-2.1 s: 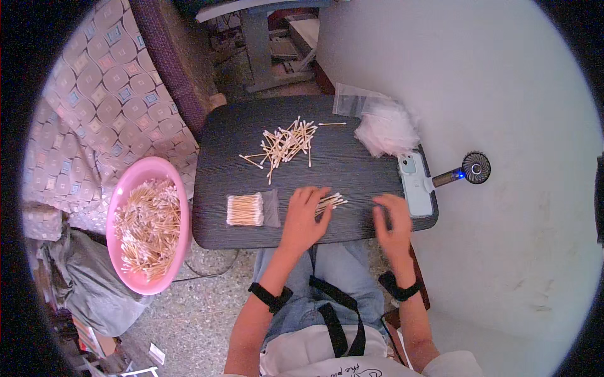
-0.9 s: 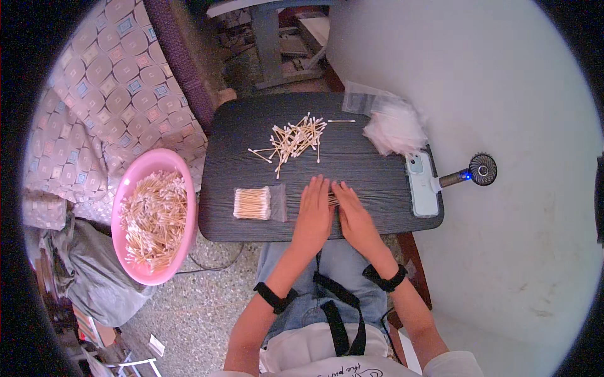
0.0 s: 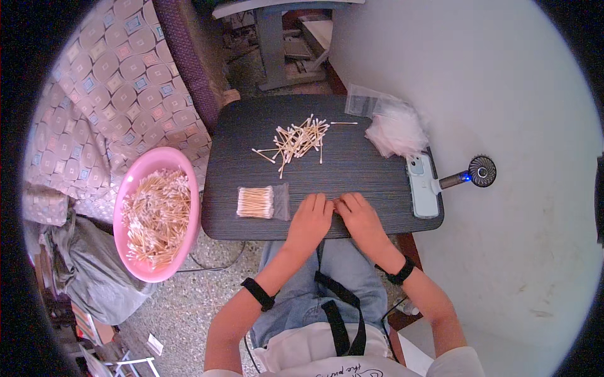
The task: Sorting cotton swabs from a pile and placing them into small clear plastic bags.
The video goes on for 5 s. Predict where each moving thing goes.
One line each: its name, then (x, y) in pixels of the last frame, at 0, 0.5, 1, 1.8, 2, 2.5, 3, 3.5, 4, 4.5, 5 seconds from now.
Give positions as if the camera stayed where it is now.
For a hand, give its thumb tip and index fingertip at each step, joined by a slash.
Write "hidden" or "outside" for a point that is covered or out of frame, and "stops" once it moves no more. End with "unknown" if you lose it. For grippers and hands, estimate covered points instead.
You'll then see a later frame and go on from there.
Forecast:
small bundle of cotton swabs: (334, 204) (335, 223) (331, 256) (303, 218) (299, 223) (293, 222) (285, 218) (290, 219) hidden hidden hidden
clear bag filled with cotton swabs: (260, 202) (260, 202) (260, 202) (267, 205) (270, 208) (271, 209) (279, 211) stops
left hand: (324, 214)/(325, 203) (333, 227)/(328, 220) (330, 247)/(317, 246) (288, 222)/(283, 219) (291, 227)/(288, 222) (292, 228)/(289, 223) (270, 215)/(274, 201) (278, 220)/(279, 199) (278, 220)/(280, 199) (278, 220)/(280, 200) (277, 213)/(277, 198)
right hand: (343, 216)/(338, 201) (340, 228)/(340, 221) (329, 246)/(322, 265) (310, 226)/(315, 230) (304, 228)/(309, 233) (297, 231)/(299, 231) (290, 224)/(296, 229) (296, 223)/(305, 227) (291, 222)/(298, 223) (293, 226)/(295, 217) (294, 217)/(294, 213)

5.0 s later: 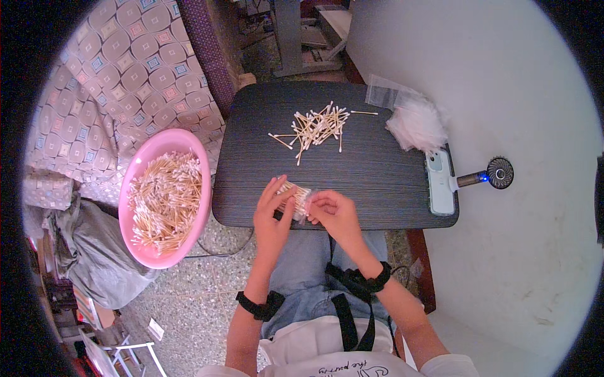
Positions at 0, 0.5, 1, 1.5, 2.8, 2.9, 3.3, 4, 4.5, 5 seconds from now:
clear bag filled with cotton swabs: (296, 202) (295, 202) (296, 201) (295, 202) (299, 197) (299, 198) (316, 208) (322, 193) stops
right hand: (308, 206)/(309, 202) (310, 215)/(311, 206) (304, 212)/(312, 202) (307, 204)/(312, 201) (317, 198)/(314, 186) (313, 200)/(315, 184) (324, 198)/(323, 174) (323, 192)/(320, 178) (330, 182)/(322, 170) (323, 178)/(323, 161)

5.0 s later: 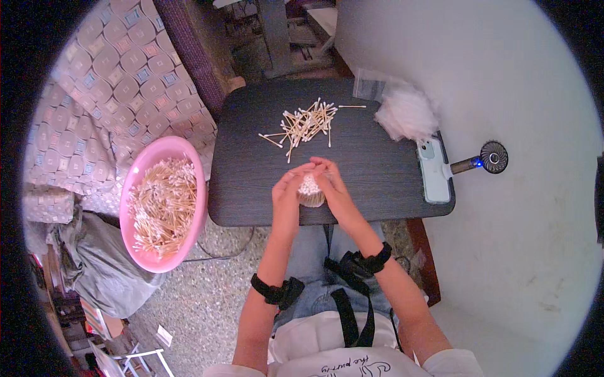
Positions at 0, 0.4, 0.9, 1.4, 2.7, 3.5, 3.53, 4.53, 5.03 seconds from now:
clear bag filled with cotton swabs: (311, 189) (312, 203) (321, 194) (328, 197) (326, 194) (326, 202) stops
left hand: (300, 170)/(313, 164) (295, 174)/(301, 184) (314, 191)/(313, 174) (323, 203)/(320, 183) (328, 210)/(323, 187) (309, 190)/(308, 186) (308, 190)/(307, 186) (321, 191)/(322, 184) (321, 190)/(323, 184)
right hand: (314, 174)/(314, 157) (318, 178)/(321, 182) (332, 171)/(334, 172) (336, 172)/(334, 178) (330, 206)/(329, 186) (340, 188)/(339, 183) (341, 188)/(340, 182) (349, 184)/(351, 183) (340, 188)/(341, 184)

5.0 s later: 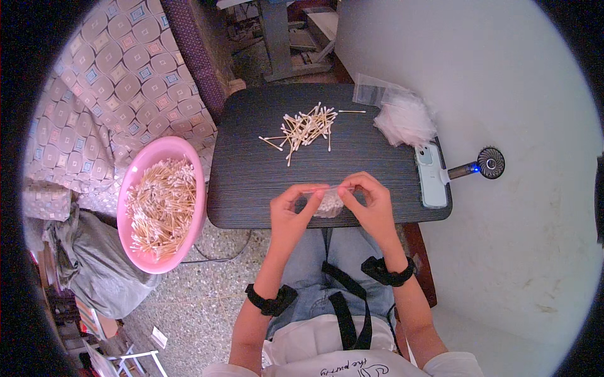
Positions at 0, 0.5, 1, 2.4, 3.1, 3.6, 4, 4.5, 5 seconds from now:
clear bag filled with cotton swabs: (328, 202) (328, 202) (324, 202) (340, 91) stops
empty clear plastic bag: hidden hidden hidden hidden hidden hidden (364, 162) (326, 191) (251, 173)
empty clear plastic bag: hidden hidden hidden hidden hidden hidden (359, 168) (362, 167) (366, 205)
left hand: (321, 193)/(323, 187) (324, 194)/(324, 189) (317, 194)/(320, 191) (293, 178)/(277, 158) (291, 176)/(279, 160) (288, 177)/(277, 161) (287, 176)/(277, 159) (319, 211)/(321, 196) (242, 190)/(243, 184)
right hand: (339, 192)/(341, 187) (336, 194)/(339, 191) (336, 193)/(339, 192) (341, 91)/(354, 93) (399, 133)/(407, 131) (402, 148)/(402, 149) (364, 177)/(369, 177) (343, 215)/(356, 178) (389, 204)/(385, 194)

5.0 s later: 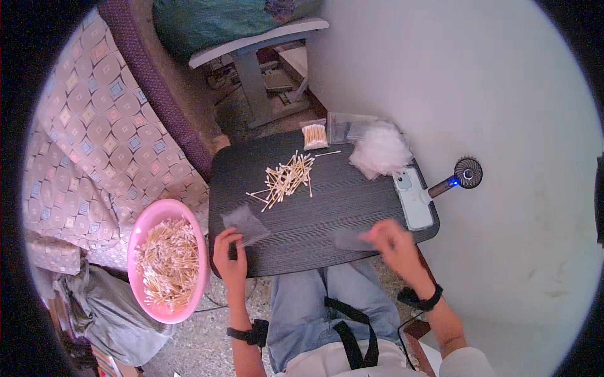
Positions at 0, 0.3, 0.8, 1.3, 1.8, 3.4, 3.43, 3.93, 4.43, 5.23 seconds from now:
empty clear plastic bag: (245, 225) (249, 229) (249, 231) (250, 234) (249, 234) (286, 252) (288, 252) (287, 255) (295, 249) (292, 247)
left hand: (240, 242)/(240, 237) (240, 245)/(241, 244) (240, 246)/(240, 246) (239, 246)/(240, 246) (239, 246)/(240, 245) (288, 270)/(288, 265) (289, 270)/(288, 265) (298, 272)/(294, 272) (290, 271)/(287, 270) (299, 268)/(298, 271)
right hand: (375, 235)/(371, 225) (414, 146)/(422, 126) (368, 147)/(366, 134) (366, 147)/(365, 145) (398, 140)/(394, 121) (309, 277)/(308, 268) (309, 278)/(308, 268) (306, 268)/(310, 261) (309, 268)/(306, 261) (312, 266)/(314, 258)

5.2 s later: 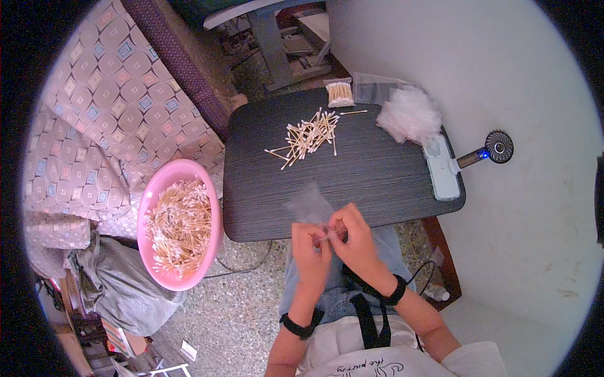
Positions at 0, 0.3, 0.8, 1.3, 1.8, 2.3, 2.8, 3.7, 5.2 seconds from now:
empty clear plastic bag: (311, 209) (303, 200) (272, 180) (266, 178) stops
loose pile of cotton swabs: (311, 133) (311, 133) (309, 135) (313, 140) (342, 175) (348, 172) (350, 178) (352, 172) (342, 172)
left hand: (318, 232)/(317, 236) (301, 223)/(298, 228) (268, 205)/(264, 194) (277, 202)/(273, 198) (353, 205)/(323, 170) (364, 191)/(345, 148) (365, 198)/(344, 154) (355, 184)/(350, 156) (329, 206)/(321, 183)
right hand: (332, 231)/(335, 223) (324, 230)/(327, 221) (318, 169)/(305, 137) (315, 159)/(299, 136) (352, 195)/(339, 165) (350, 176)/(354, 149) (352, 168)/(350, 153) (357, 165)/(355, 147) (350, 171)/(346, 160)

